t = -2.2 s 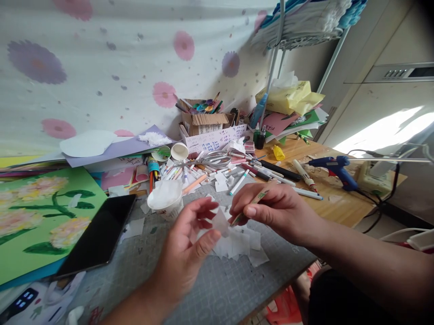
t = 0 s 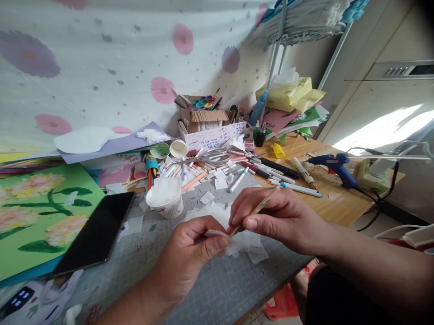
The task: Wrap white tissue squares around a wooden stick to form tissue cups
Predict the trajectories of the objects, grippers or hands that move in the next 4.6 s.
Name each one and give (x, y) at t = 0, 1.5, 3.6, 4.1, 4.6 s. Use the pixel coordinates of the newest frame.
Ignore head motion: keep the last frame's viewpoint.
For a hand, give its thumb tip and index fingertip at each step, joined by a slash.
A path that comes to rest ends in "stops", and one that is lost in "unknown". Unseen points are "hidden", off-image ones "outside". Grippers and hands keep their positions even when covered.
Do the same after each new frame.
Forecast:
thin wooden stick: (254, 212) (252, 190) (240, 168) (235, 166) (232, 165)
white tissue square: (218, 234) (209, 218) hidden hidden hidden
left hand: (228, 237)/(226, 243) (208, 214)/(205, 229) (202, 207)/(202, 223) unknown
right hand: (243, 224)/(237, 229) (238, 196)/(239, 203) (232, 180)/(232, 190) (221, 184)/(221, 189) (224, 167)/(224, 174)

